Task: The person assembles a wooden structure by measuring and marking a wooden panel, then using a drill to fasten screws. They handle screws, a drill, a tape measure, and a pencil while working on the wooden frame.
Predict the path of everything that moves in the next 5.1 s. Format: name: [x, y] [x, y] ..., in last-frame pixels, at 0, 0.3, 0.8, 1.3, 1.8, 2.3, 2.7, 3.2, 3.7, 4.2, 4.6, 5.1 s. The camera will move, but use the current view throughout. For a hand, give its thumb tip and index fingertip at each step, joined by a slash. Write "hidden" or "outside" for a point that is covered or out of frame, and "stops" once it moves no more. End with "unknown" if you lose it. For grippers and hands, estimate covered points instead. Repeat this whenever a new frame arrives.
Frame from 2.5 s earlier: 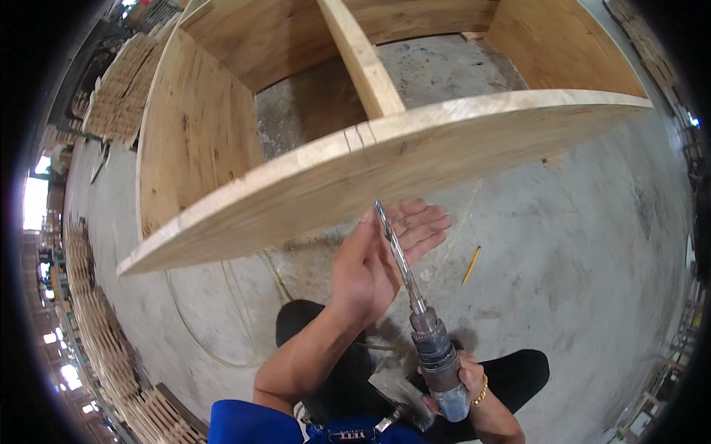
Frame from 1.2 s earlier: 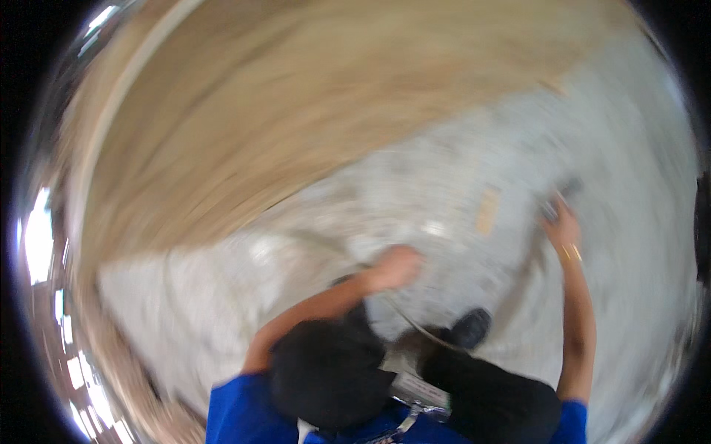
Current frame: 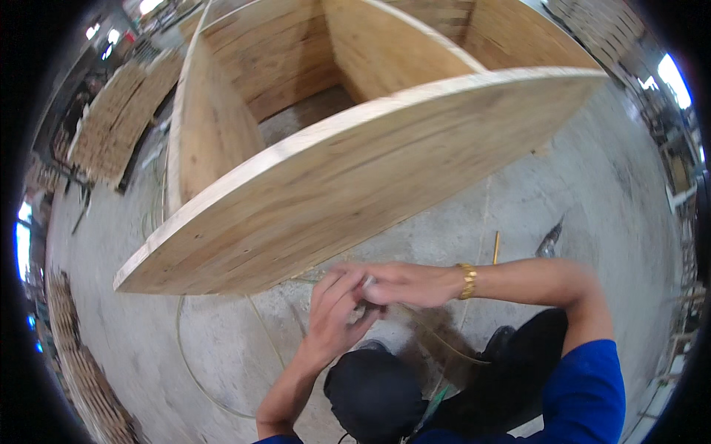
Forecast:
gray tape measure with yellow blade: [368, 289] [470, 242] hidden hidden hidden [511, 75] [501, 76] [531, 96] [463, 104] [441, 98] [473, 102] [477, 106]
left hand: [362, 306]/[345, 285] [458, 248]/[454, 226] [418, 222]/[413, 216] [430, 217]/[428, 213] [415, 207]/[413, 203] [453, 104]/[446, 82] [494, 81]/[469, 79] [494, 72]/[495, 79] [454, 83]/[456, 77] [438, 68]/[434, 71] [463, 77]/[465, 73] [470, 75]/[472, 75]
right hand: [371, 284]/[354, 275] [472, 259]/[466, 221] [545, 200]/[539, 187] [489, 203]/[491, 200] [486, 158]/[488, 151] [511, 35]/[505, 28] [509, 48]/[506, 33] [565, 91]/[562, 77] [421, 419]/[394, 420] [453, 421]/[429, 419] outside [448, 434]/[424, 441]

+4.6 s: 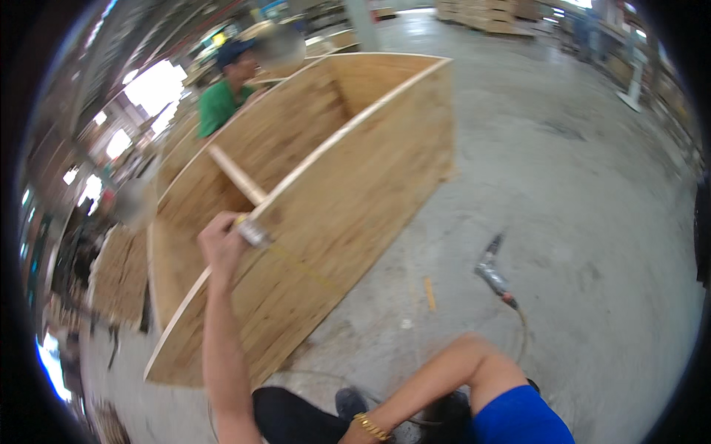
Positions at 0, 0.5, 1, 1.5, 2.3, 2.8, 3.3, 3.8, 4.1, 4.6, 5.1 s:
gray tape measure with yellow blade: [253, 232] [249, 237] [249, 236] [248, 236] [196, 231] [188, 225] [194, 225] [205, 241] [219, 241] [192, 227] [217, 232]
yellow pencil: [430, 294] [430, 294] [430, 294] [430, 294] [430, 294] [430, 294] [430, 294] [430, 294] [430, 294] [418, 285] [359, 269]
left hand: [235, 224]/[238, 218] [232, 224]/[236, 221] [231, 224]/[235, 221] [231, 223]/[234, 221] [202, 219]/[202, 208] [195, 217]/[194, 202] [202, 215]/[199, 201] [209, 220]/[210, 211] [218, 215]/[218, 212] [197, 220]/[194, 208] [216, 220]/[218, 214]
right hand: outside outside outside outside [335, 300]/[332, 298] [335, 299]/[330, 299] [335, 299]/[331, 300] [336, 299]/[332, 300] [339, 297]/[336, 296] [418, 290]/[426, 290] [356, 268]/[358, 263]

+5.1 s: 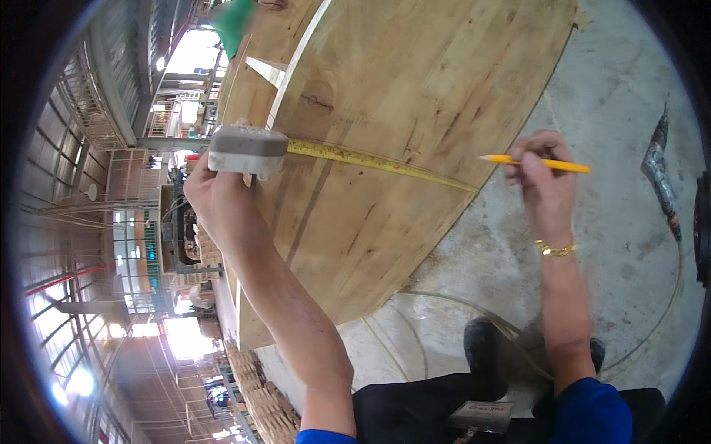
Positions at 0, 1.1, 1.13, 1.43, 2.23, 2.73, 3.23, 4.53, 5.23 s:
gray tape measure with yellow blade: [248, 151] [230, 185] [231, 185] [233, 181] [233, 184] [233, 183] [236, 181] [291, 141] [311, 126]
yellow pencil: [535, 163] [383, 158] [383, 158] [385, 154] [389, 157] [383, 162] [382, 160] [554, 196] [693, 211]
left hand: [233, 136]/[241, 122] [243, 141]/[235, 125] [243, 141]/[235, 124] [234, 136]/[229, 122] [239, 139]/[226, 124] [234, 137]/[227, 123] [233, 135]/[232, 124] [264, 124]/[273, 136] [277, 113]/[285, 122]
right hand: [523, 156]/[525, 147] [342, 146]/[364, 148] [342, 145]/[364, 148] [346, 140]/[368, 145] [330, 143]/[357, 143] [337, 142]/[354, 145] [328, 139]/[355, 147] [517, 165]/[498, 154] [689, 214]/[694, 208]

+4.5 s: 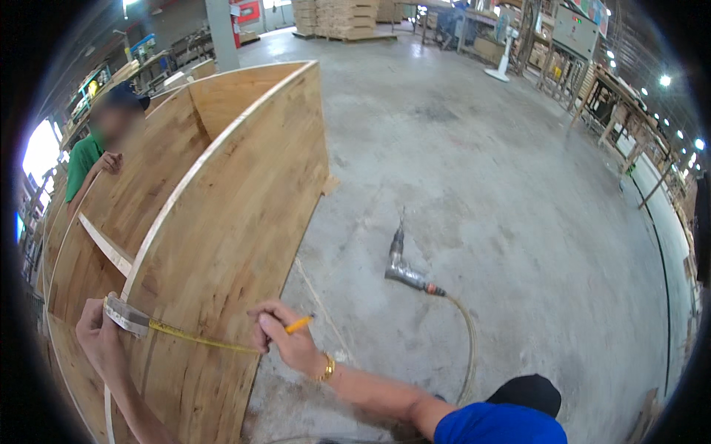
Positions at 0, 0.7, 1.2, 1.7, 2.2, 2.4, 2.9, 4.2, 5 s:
gray tape measure with yellow blade: [127, 316] [138, 307] [135, 307] [134, 306] [136, 305] [133, 310] [137, 299] [78, 335] [83, 336]
yellow pencil: [289, 327] [447, 267] [425, 278] [425, 288] [420, 292] [417, 290] [424, 289] [228, 329] [223, 344]
left hand: [110, 299]/[114, 310] [117, 292]/[122, 301] [112, 294]/[117, 302] [111, 293]/[116, 299] [113, 298]/[117, 300] [110, 301]/[115, 299] [108, 297]/[112, 290] [81, 302]/[78, 289] [85, 313]/[82, 292]
right hand: [263, 319]/[251, 316] [445, 271]/[448, 265] [428, 280]/[426, 271] [426, 285]/[428, 279] [424, 293]/[428, 283] [422, 290]/[427, 280] [424, 290]/[429, 281] [206, 331]/[215, 323] [199, 340]/[210, 337]

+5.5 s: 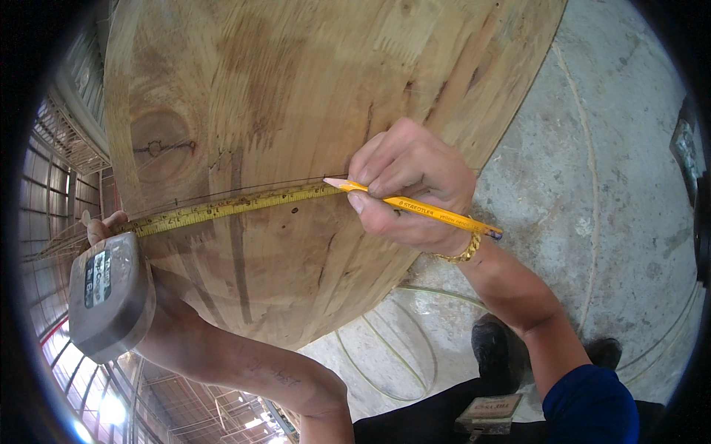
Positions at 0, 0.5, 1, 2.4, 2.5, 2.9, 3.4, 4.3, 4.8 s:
gray tape measure with yellow blade: [111, 296] [111, 296] [89, 301] hidden hidden hidden hidden hidden hidden
yellow pencil: [413, 206] [435, 185] [475, 183] [464, 193] [465, 190] [478, 175] [505, 187] [489, 183] [487, 184]
right hand: [359, 189]/[384, 192] [377, 172]/[405, 171] [436, 171]/[455, 171] [424, 183]/[442, 181] [425, 181]/[443, 181] [444, 163]/[459, 165] [483, 172]/[488, 171] [459, 170]/[465, 171] [457, 170]/[465, 173]

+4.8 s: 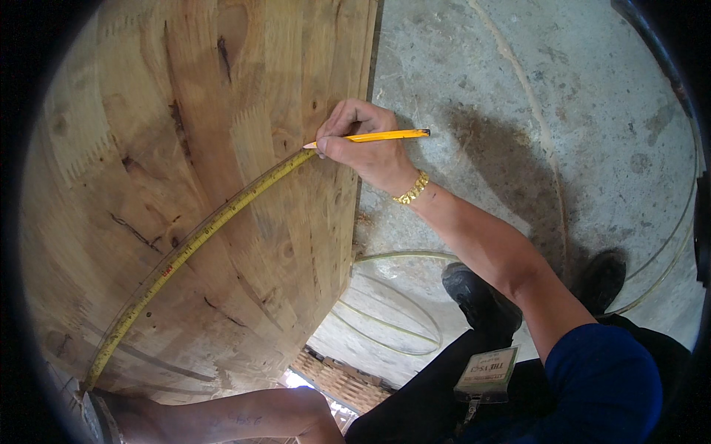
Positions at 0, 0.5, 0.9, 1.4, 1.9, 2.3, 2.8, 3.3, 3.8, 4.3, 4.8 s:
gray tape measure with yellow blade: hidden hidden hidden hidden hidden hidden hidden hidden hidden [119, 381] [633, 355]
yellow pencil: [368, 138] [367, 138] [391, 115] [406, 133] [403, 128] [401, 127] [401, 128] [401, 127] [402, 129] [465, 173] [378, 328]
right hand: [320, 142]/[334, 139] [322, 145]/[337, 141] [345, 116]/[357, 116] [372, 127]/[377, 126] [367, 120]/[373, 121] [364, 118]/[372, 121] [365, 120]/[371, 122] [365, 119]/[372, 122] [367, 119]/[372, 122] [449, 152]/[440, 136] unknown

